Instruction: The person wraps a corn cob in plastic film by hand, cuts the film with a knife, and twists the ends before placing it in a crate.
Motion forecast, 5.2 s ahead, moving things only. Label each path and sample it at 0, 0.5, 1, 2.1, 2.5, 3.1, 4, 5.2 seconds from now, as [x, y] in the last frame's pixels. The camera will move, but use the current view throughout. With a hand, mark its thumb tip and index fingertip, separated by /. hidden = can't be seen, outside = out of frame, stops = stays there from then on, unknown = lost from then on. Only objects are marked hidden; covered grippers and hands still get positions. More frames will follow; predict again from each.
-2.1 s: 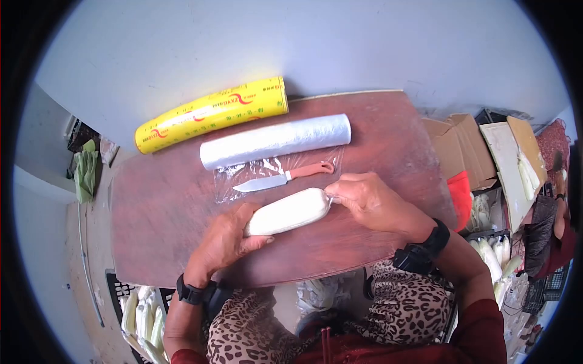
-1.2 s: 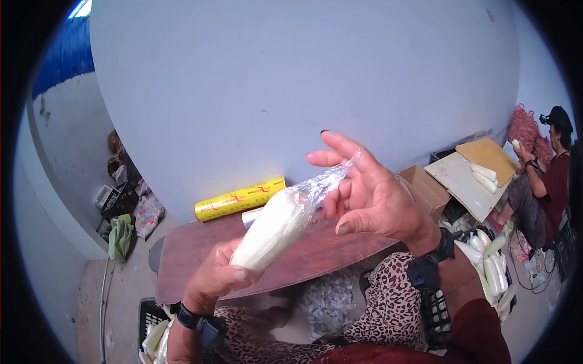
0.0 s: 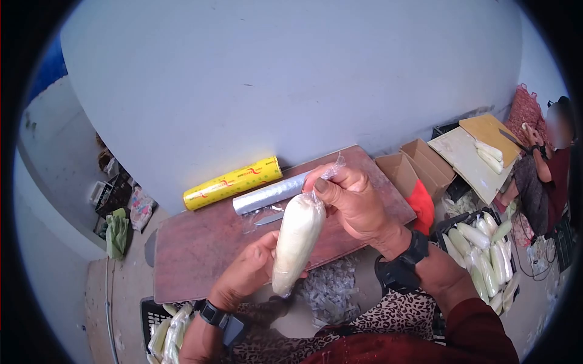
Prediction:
film-wrapped white corn cob: [298, 241] [317, 242] [326, 221] [330, 215] [332, 219] [325, 212] [327, 225] [311, 234]
left hand: [267, 254]/[298, 239] [304, 256]/[326, 234] [320, 224]/[321, 212] [344, 217]/[331, 201] [330, 203]/[332, 197] [332, 197]/[324, 186] [327, 206]/[325, 195] [308, 194]/[315, 201]
right hand: [315, 181]/[304, 188] [322, 184]/[312, 190] [331, 164]/[321, 173] [329, 167]/[322, 171] [330, 160]/[323, 163] [324, 165]/[320, 168] [321, 175]/[319, 178] [337, 149]/[334, 146]

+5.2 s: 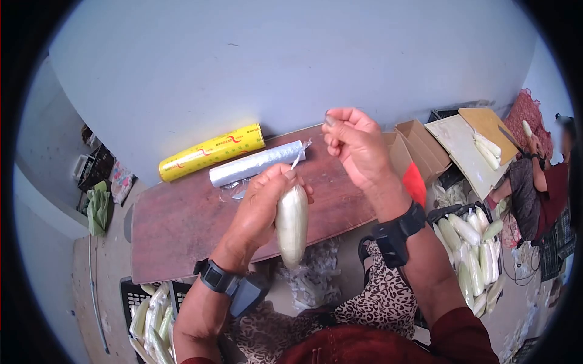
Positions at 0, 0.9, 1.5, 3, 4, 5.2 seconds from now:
film-wrapped white corn cob: [291, 221] [294, 225] [290, 216] [232, 191] [228, 191] [229, 166]
left hand: [290, 172]/[298, 181] [280, 177]/[312, 172] [287, 172]/[305, 170] [179, 156]/[202, 154] [175, 155]/[200, 156] [207, 150]/[216, 146]
right hand: [329, 119]/[326, 116] [296, 152]/[290, 158] [299, 138]/[290, 156] [279, 180]/[274, 193] [276, 188]/[265, 221] [278, 197]/[282, 214]

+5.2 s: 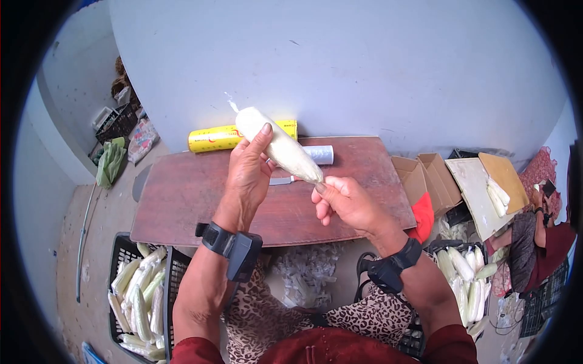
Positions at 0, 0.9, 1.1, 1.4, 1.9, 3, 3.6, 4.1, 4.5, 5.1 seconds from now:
film-wrapped white corn cob: [280, 146] [288, 133] [288, 134] [291, 130] [285, 126] [289, 136] [296, 126] [282, 123] [283, 124] [346, 154]
left hand: [265, 125]/[270, 126] [299, 140]/[302, 133] [296, 131]/[297, 129] [300, 123]/[301, 133] [287, 116]/[300, 127] [294, 121]/[304, 135] [323, 149]/[310, 129] [297, 130]/[298, 129] [299, 133]/[300, 131] [333, 160]/[353, 181]
right hand: [317, 184]/[315, 201] [322, 176]/[319, 188] [314, 181]/[318, 189] [315, 184]/[323, 186] [341, 155]/[317, 189] [313, 194]/[316, 204] [324, 188]/[330, 188] [320, 165]/[304, 194] [316, 171]/[315, 188] [360, 148]/[359, 150]

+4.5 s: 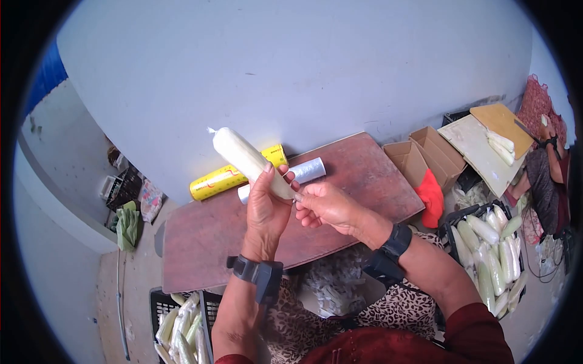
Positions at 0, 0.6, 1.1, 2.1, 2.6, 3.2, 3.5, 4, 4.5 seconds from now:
film-wrapped white corn cob: [252, 162] [317, 170] [325, 196] [315, 228] [305, 236] [297, 235] [296, 237] [289, 236] hidden
left hand: [267, 166]/[271, 162] [308, 178]/[335, 191] [330, 192]/[314, 184] [328, 204]/[330, 198] [316, 199]/[322, 209] [313, 197]/[320, 207] [312, 198]/[319, 209] [299, 199]/[306, 210] [315, 208]/[316, 215]
right hand: [296, 193]/[300, 208] [328, 159]/[328, 162] [330, 168]/[332, 171] [327, 183]/[326, 187] [325, 190]/[322, 193] [316, 187]/[319, 193] [320, 181]/[324, 187] [314, 177]/[319, 204] [309, 193]/[326, 217]

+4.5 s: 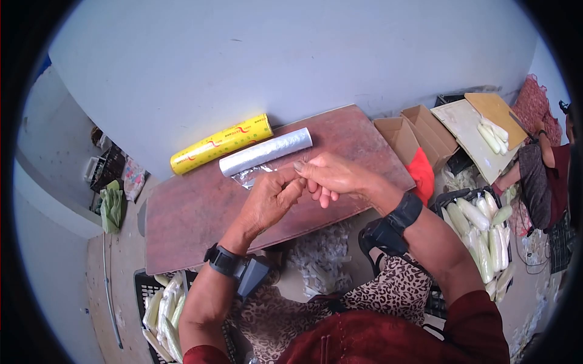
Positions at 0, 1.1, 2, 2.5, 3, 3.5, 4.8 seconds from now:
film-wrapped white corn cob: hidden [290, 210] [283, 210] [255, 191] [264, 189] [287, 200] [281, 201]
knife with orange-pink handle: [257, 180] [257, 180] [257, 180] [257, 180] [257, 180] [257, 180] [262, 141]
left hand: [301, 180]/[303, 188] [301, 180]/[309, 174] [273, 160]/[281, 169] [215, 153]/[220, 155] [228, 156]/[240, 159] [261, 181]/[267, 183] [293, 208]/[289, 191]
right hand: [295, 163]/[314, 190] [313, 165]/[319, 170] [308, 156]/[309, 156] [281, 212]/[279, 211] [287, 208]/[290, 208] [299, 208]/[311, 213] [286, 168]/[286, 168]

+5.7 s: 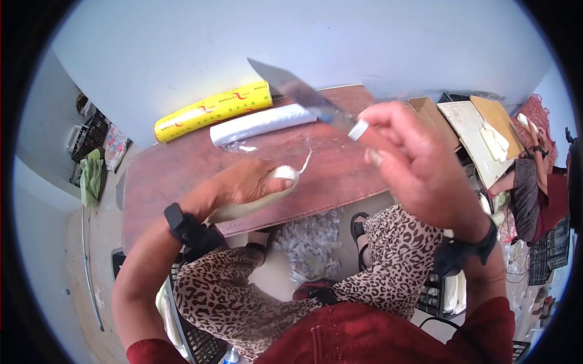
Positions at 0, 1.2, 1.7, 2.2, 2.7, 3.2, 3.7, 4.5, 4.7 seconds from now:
film-wrapped white corn cob: [255, 196] [296, 242] [294, 242] [292, 247] [297, 250] stops
knife with orange-pink handle: [339, 118] [331, 196] [319, 207] [315, 208] [314, 206] [315, 207] [314, 207] [309, 206] [306, 205]
left hand: [294, 185]/[281, 179] [313, 216]/[302, 229] [304, 213]/[306, 231] [300, 215]/[303, 229] [313, 236]/[304, 213] [315, 237]/[306, 215] [314, 239]/[306, 216] [317, 237]/[307, 211] [319, 237]/[308, 210]
right hand: [381, 151]/[366, 128] [351, 220]/[346, 199] [339, 225]/[330, 207] [341, 230]/[326, 211] [341, 228]/[326, 208] [339, 230]/[327, 209] [339, 226]/[326, 207] [334, 230]/[320, 207] [335, 227]/[318, 206]

